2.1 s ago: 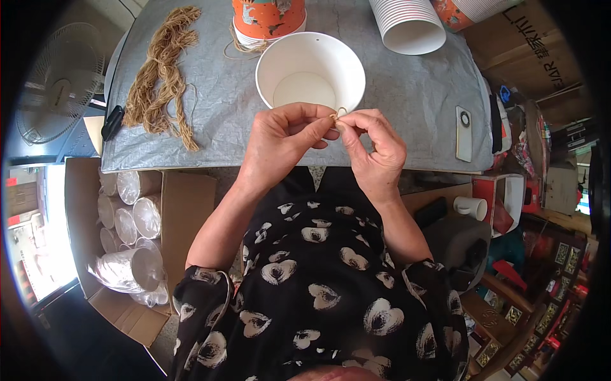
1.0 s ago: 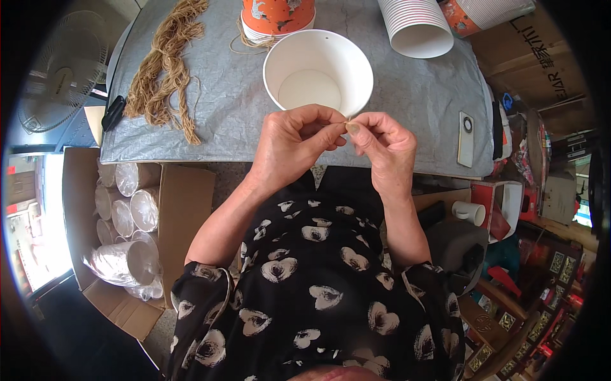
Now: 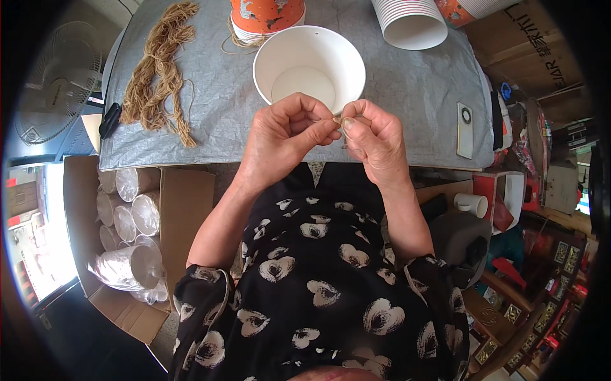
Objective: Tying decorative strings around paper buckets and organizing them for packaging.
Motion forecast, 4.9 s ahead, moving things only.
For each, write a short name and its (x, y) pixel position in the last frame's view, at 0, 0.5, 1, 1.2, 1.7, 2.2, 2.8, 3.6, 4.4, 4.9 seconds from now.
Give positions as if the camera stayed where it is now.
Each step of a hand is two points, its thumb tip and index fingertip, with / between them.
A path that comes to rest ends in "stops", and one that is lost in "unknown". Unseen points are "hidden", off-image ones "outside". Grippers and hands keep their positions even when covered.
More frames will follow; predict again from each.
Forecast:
orange paper bucket with white inside: (309, 69) (309, 69) (309, 69) (309, 69) (309, 69) (309, 69) (283, 58) (295, 65) stops
piece of jute twine: (338, 121) (337, 120) (340, 116) (339, 119) (340, 121) (358, 135) (382, 97) (381, 123) (350, 111) (357, 123)
left hand: (331, 122)/(327, 120) (330, 121)/(326, 120) (333, 122)/(330, 127) (328, 125)/(331, 130) (335, 129)/(340, 126) (335, 136)/(332, 129) (300, 112)/(300, 100) (317, 154)/(317, 152) (343, 138)/(345, 125) (297, 142)/(297, 138)
right hand: (346, 120)/(342, 121) (346, 119)/(339, 117) (350, 111)/(345, 111) (352, 114)/(347, 113) (359, 113)/(355, 110) (377, 143)/(378, 145) (438, 119)/(431, 113) (404, 116)/(396, 107) (349, 140)/(344, 133) (394, 117)/(386, 110)

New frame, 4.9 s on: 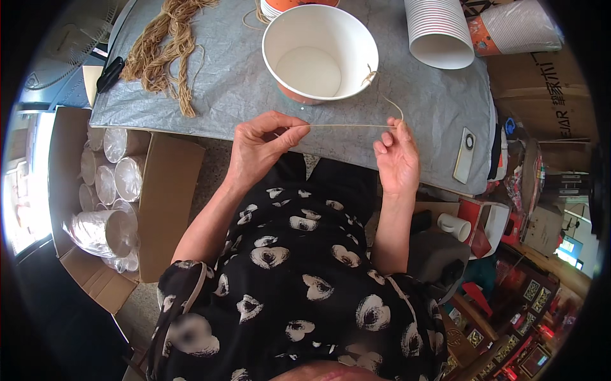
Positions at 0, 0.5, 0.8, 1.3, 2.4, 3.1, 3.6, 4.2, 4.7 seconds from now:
orange paper bucket with white inside: (320, 55) (320, 55) (320, 55) (320, 55) (318, 82) (313, 79) (318, 72) (304, 57) (307, 57)
piece of jute twine: (368, 126) (328, 133) (322, 141) (359, 124) (341, 72) (325, 68) (307, 69) (278, 48) (292, 58)
left hand: (303, 132)/(303, 129) (308, 138)/(306, 134) (315, 140)/(317, 135) (319, 139)/(313, 136) (267, 133)/(279, 125) (268, 133)/(274, 128) (269, 130)/(283, 122) (294, 110)/(305, 101) (305, 115)/(310, 104)
right hand: (404, 128)/(398, 119) (371, 129)/(380, 114) (328, 148)/(321, 143) (344, 142)/(339, 141) (322, 120)/(328, 125) (302, 119)/(304, 124) (298, 117)/(303, 125) (316, 125)/(307, 117) (308, 122)/(301, 123)

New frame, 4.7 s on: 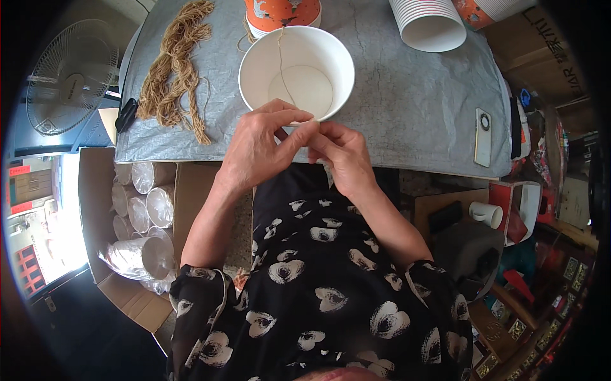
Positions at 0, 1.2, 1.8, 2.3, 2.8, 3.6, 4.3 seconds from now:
orange paper bucket with white inside: (297, 72) (297, 61) (289, 66) (300, 76) (321, 79) (337, 93) (338, 96)
piece of jute twine: (283, 76) (305, 107) (319, 96) (327, 95) stops
left hand: (305, 127)/(309, 116) (304, 94)/(310, 78) (314, 98)/(314, 57) (313, 99)/(322, 93) (315, 96)/(316, 106) (321, 105)/(320, 101) (322, 102)/(316, 91)
right hand: (311, 133)/(306, 135) (330, 121)/(336, 114) (324, 94)/(329, 94) (334, 83)/(341, 88) (346, 79)/(339, 91) (335, 82)/(330, 86) (336, 83)/(335, 90)

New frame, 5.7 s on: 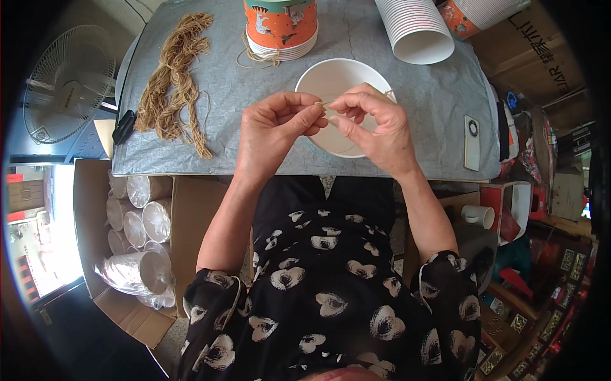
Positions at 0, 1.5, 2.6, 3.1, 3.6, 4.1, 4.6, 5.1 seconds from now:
orange paper bucket with white inside: (344, 103) (346, 103) (345, 109) (345, 113) stops
left hand: (317, 107)/(317, 102) (329, 115)/(329, 111) (327, 122)/(323, 119) (328, 120)/(323, 118) (324, 118)/(322, 115) (328, 119)/(324, 117) (326, 118)/(323, 117) (328, 119)/(327, 114)
right hand: (335, 120)/(335, 109) (338, 106)/(336, 111) (336, 119)/(335, 119) (337, 117)/(337, 118) (337, 116)/(338, 118) (334, 114)/(332, 117) (347, 103)/(338, 109) (342, 107)/(336, 111)

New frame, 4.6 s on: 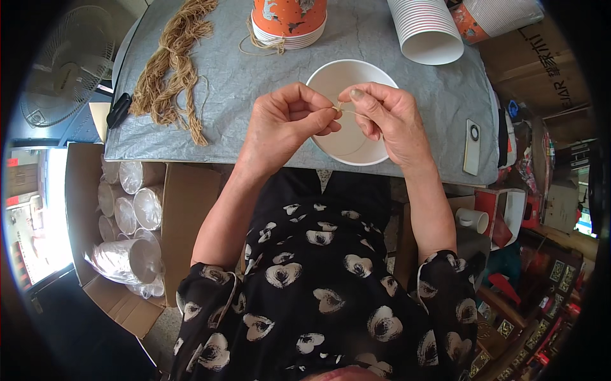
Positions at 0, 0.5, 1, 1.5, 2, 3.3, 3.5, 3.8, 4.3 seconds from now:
orange paper bucket with white inside: (352, 110) (354, 110) (356, 111) (359, 110) (364, 105) (371, 76) (388, 74) (381, 64) outside
piece of jute twine: (341, 108) (341, 106) (347, 101) (348, 102) (360, 103) (317, 42) (308, 66) (287, 45) hidden
left hand: (331, 111)/(328, 109) (333, 111)/(332, 106) (334, 109)/(334, 92) (337, 104)/(336, 104) (359, 124)/(358, 103) (322, 92)/(333, 87) (289, 51)/(305, 32) (270, 9)/outside outside
right hand: (354, 97)/(343, 102) (349, 100)/(342, 104) (352, 91)/(350, 95) (359, 105)/(359, 106) (374, 100)/(372, 97) (424, 120)/(420, 70) (442, 112)/(432, 71) (432, 99)/(433, 43) unknown

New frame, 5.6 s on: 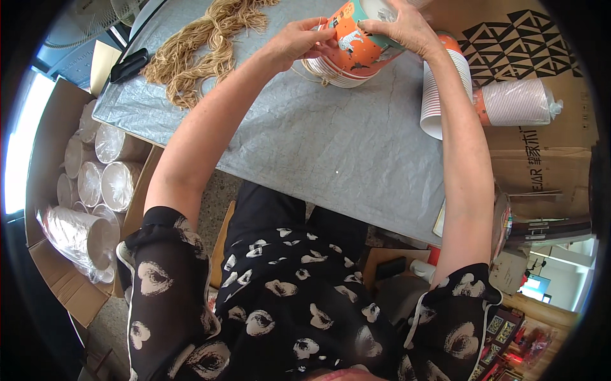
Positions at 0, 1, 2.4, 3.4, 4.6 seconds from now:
piece of jute twine: (304, 69) (320, 76) hidden hidden hidden
orange paper bucket with white inside: (434, 127) (434, 127) (443, 165) (378, 182) (375, 186)
left hand: (337, 29)/(329, 22) (313, 86)/(311, 78) (415, 140)/(408, 140) (375, 143)/(377, 138) (369, 149)/(367, 147)
right hand: (366, 27)/outside (398, 57)/(408, 55) (464, 196)/(473, 165) (378, 229)/(418, 161) (375, 225)/(405, 188)

